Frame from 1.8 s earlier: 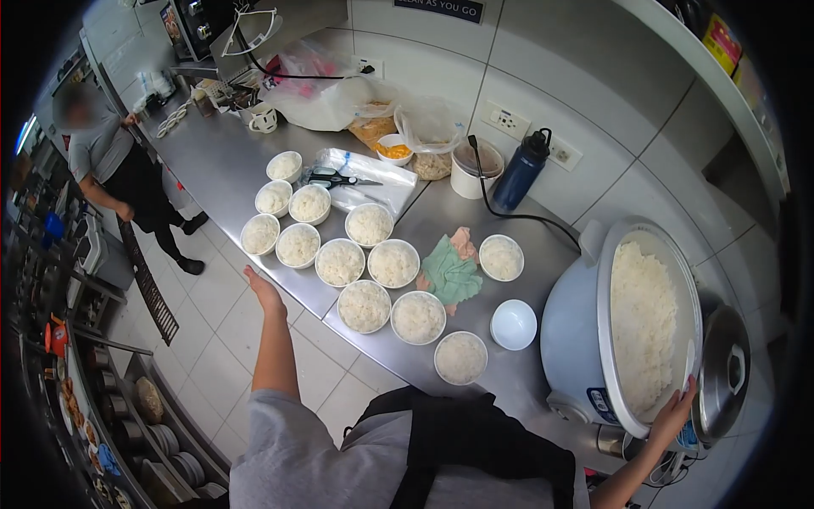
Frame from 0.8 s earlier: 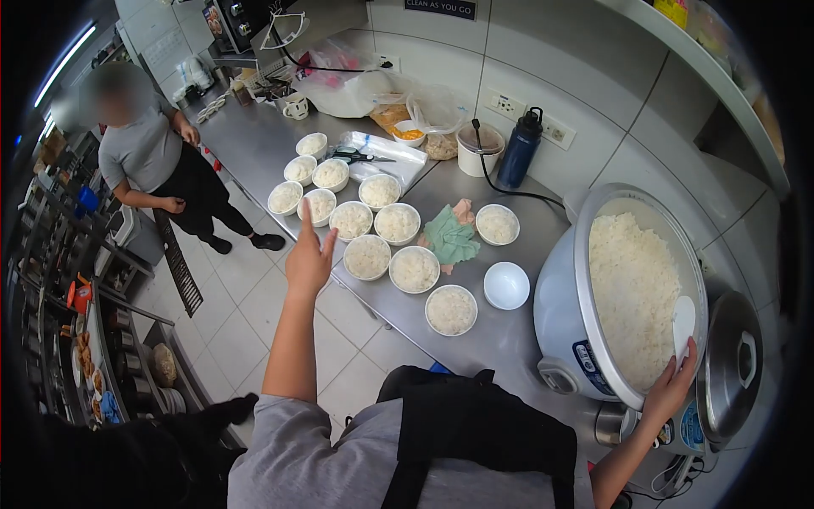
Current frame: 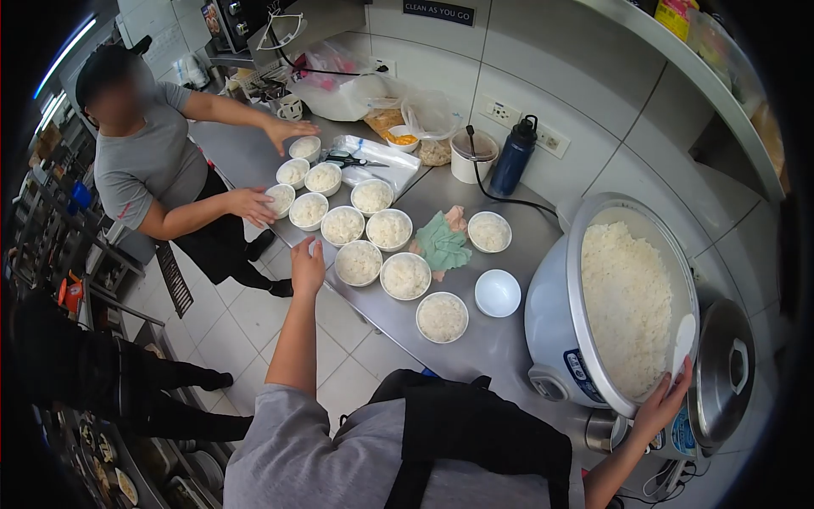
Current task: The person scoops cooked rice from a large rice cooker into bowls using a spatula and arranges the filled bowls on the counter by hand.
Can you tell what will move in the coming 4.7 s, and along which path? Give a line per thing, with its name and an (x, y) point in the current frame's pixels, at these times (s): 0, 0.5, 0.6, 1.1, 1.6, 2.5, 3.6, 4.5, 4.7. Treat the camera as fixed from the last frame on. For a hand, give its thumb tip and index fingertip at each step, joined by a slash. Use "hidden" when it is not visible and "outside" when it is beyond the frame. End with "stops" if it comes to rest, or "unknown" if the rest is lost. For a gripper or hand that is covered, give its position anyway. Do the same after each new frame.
white plastic rice paddle: (683, 345) (688, 355) (689, 354) (692, 350) (695, 357) (688, 349) (678, 360) (707, 306) (707, 301)
white bowl: (441, 318) (441, 318) (441, 318) (441, 318) (441, 318) (446, 320) (460, 268) (681, 283) (682, 278)
left hand: (319, 243)/(304, 234) (327, 235)/(331, 222) (327, 235)/(330, 220) (317, 233)/(308, 217) (377, 225)/(379, 220) (437, 348)/(480, 301) (457, 293)/(493, 250) (662, 311)/(694, 258) (665, 308)/(692, 251)
right hand: (671, 377)/(687, 359) (674, 385)/(689, 367) (673, 385)/(687, 368) (674, 382)/(689, 367) (677, 388)/(692, 372) (671, 381)/(686, 364) (669, 390)/(683, 371) (702, 294)/(692, 280) (702, 291)/(695, 277)

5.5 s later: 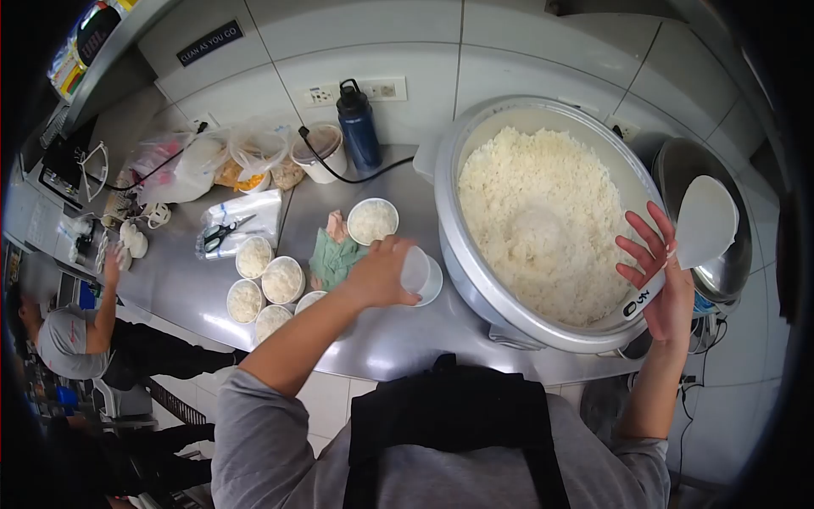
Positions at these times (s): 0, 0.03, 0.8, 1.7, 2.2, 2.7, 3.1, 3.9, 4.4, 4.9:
white plastic rice paddle: (693, 238) (692, 238) (689, 271) (695, 300) (699, 301) (709, 320) (656, 328) (648, 322) (632, 337) (632, 337)
left hand: (415, 299)/(413, 241) (417, 301)/(416, 244) (377, 248)/(385, 187) (407, 254)/(411, 242) (446, 143)/(447, 117) (372, 155)/(366, 126) (400, 239)/(381, 186) (392, 299)/(387, 285) (436, 376)/(433, 362) (340, 437)/(324, 422)
right hand: (676, 236)/(650, 206) (673, 237)/(649, 208) (667, 277)/(651, 247) (671, 300)/(657, 271) (672, 298)/(659, 270) (688, 326)/(690, 301) (625, 348)/(637, 334) (621, 316)/(619, 312) (611, 353)/(615, 362) (433, 430)/(433, 423)

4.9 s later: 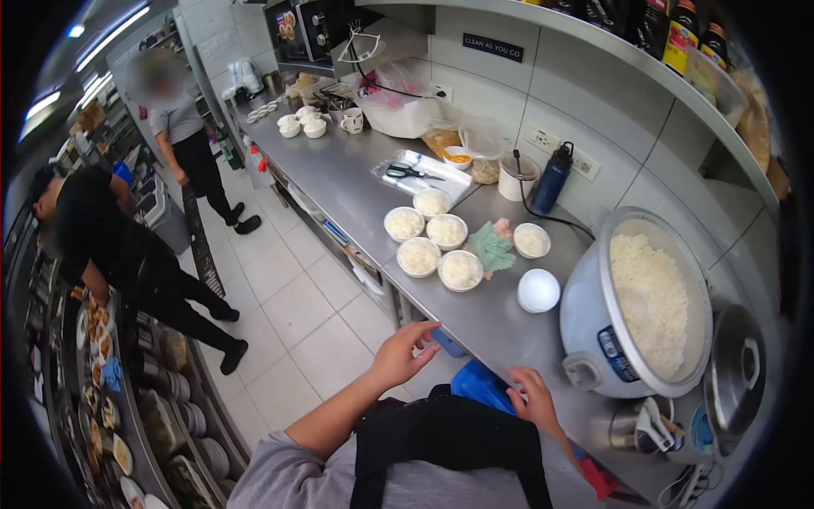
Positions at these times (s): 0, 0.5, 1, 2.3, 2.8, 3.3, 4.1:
white bowl of rice: (404, 224) (404, 224) (409, 227) (334, 128) stops
white bowl of rice: (418, 257) (418, 257) (417, 251) (324, 138) (313, 126) (316, 117) (316, 117)
white bowl of rice: (431, 204) (431, 204) (431, 204) (431, 204) (422, 195) (346, 163) (347, 144)
white bowl of rice: (445, 230) (445, 230) (445, 230) (439, 218) (434, 215) (434, 215) (361, 183)
left hand: (435, 348)/(439, 325) (372, 275)/(360, 230) (402, 240)/(415, 193) (324, 147)/(332, 152) (307, 145)/(321, 156) (321, 160)/(335, 177) (337, 190)/(350, 164)
right hand: (507, 387)/(512, 382) (418, 318)/(446, 295) (404, 283)/(439, 270) (412, 216)/(434, 198) (412, 213)/(449, 182) (371, 180)/(410, 154) (397, 212)/(438, 187)

